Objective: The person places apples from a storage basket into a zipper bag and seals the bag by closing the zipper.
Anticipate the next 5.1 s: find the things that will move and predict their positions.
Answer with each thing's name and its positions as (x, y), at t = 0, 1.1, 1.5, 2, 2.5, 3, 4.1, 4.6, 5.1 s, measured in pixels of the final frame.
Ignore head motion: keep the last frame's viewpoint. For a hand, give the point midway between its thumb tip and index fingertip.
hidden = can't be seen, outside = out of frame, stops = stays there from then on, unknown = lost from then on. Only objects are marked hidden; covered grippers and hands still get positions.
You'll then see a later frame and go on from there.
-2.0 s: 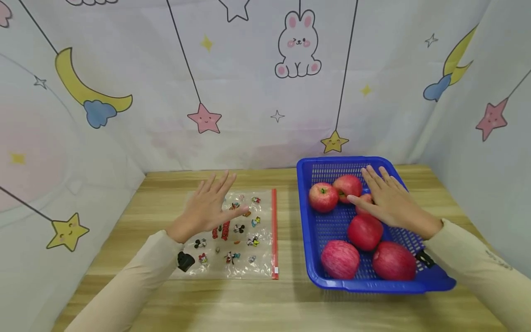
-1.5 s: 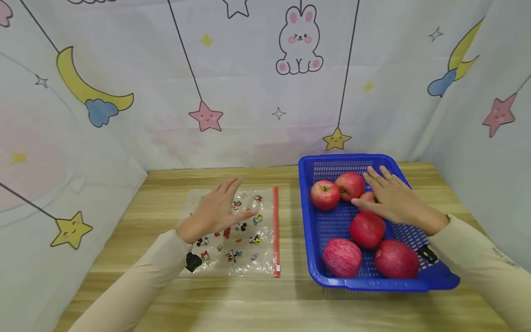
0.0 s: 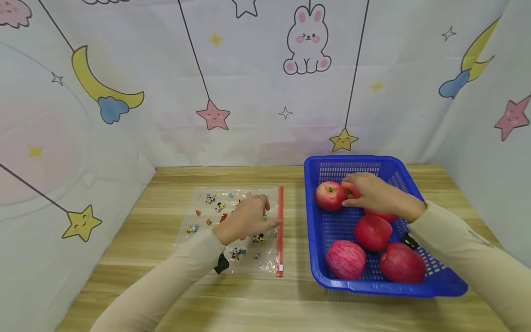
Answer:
right hand: (337, 197) (327, 193) (324, 194) (323, 195) (321, 196) (320, 197) (322, 200) (323, 198) (327, 195)

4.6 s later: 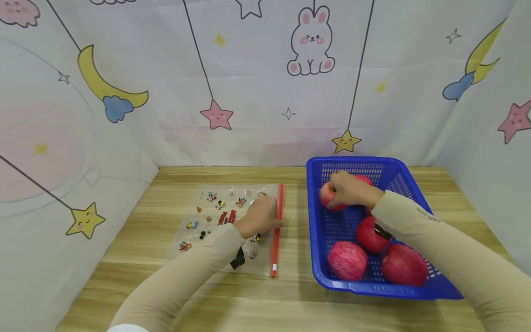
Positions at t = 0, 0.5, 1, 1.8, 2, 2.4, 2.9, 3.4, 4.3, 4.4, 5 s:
clear cartoon zipper bag with red seal: (229, 229) (228, 229) (226, 229) (227, 227) (227, 227) (226, 226) (226, 223) (226, 221) (225, 219) stops
red-yellow apple: (334, 196) (337, 195) (339, 189) (342, 186) (342, 185) (344, 182) (344, 179) (341, 176) (323, 175) (319, 175) (300, 179)
left hand: (273, 220) (271, 219) (269, 219) (269, 218) (269, 218) (267, 216) (265, 212) (261, 208) (255, 205) (255, 205) (251, 202)
right hand: (325, 199) (329, 195) (331, 189) (333, 185) (333, 184) (335, 182) (335, 177) (332, 173) (314, 174) (310, 174) (293, 178)

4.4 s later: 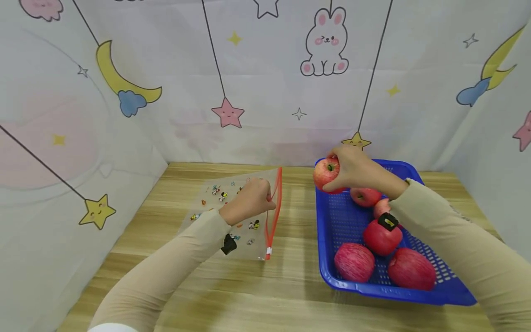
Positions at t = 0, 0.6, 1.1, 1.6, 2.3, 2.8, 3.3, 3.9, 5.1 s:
clear cartoon zipper bag with red seal: (233, 216) (233, 214) (233, 212) (234, 211) (239, 210) (244, 207) (247, 207) (251, 203) (250, 200)
red-yellow apple: (329, 175) (310, 179) (302, 183) (294, 184) (290, 184) (292, 182) (290, 182) (288, 183) (278, 179)
left hand: (263, 203) (260, 200) (258, 197) (259, 197) (266, 194) (269, 189) (268, 186) (267, 181) (261, 175)
right hand: (320, 174) (303, 178) (295, 181) (286, 183) (283, 184) (284, 182) (284, 182) (280, 181) (270, 179)

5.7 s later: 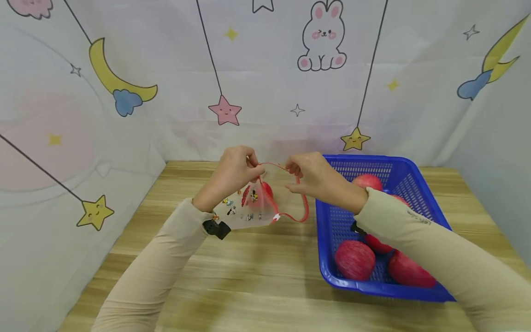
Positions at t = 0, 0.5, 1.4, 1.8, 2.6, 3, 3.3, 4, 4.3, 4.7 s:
left hand: (256, 170) (253, 166) (253, 155) (256, 160) (260, 169) (260, 170) stops
right hand: (282, 180) (314, 182) (351, 179) (356, 179) (357, 185) (357, 186) (357, 189) (355, 191) stops

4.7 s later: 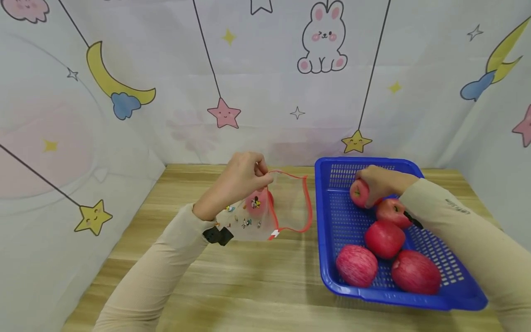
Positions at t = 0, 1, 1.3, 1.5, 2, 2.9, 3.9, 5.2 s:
red apple: (364, 193) (362, 181) (363, 179) (364, 178) (366, 177) (361, 177) (341, 178) (305, 196)
right hand: (356, 196) (353, 183) (353, 181) (354, 179) (357, 177) (354, 174) (333, 176) (297, 195)

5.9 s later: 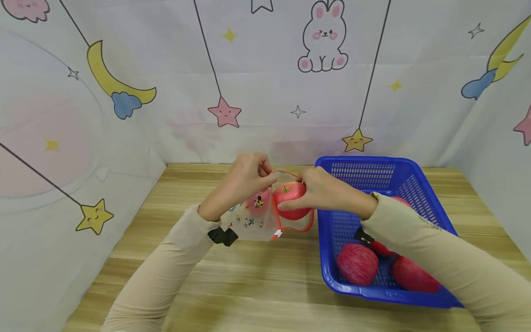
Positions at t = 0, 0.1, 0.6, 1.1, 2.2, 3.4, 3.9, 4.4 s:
red apple: (292, 200) (290, 201) (267, 215) (273, 215) stops
right hand: (283, 201) (279, 200) (287, 205) (307, 193) (373, 198) (390, 206) (388, 209) (385, 212)

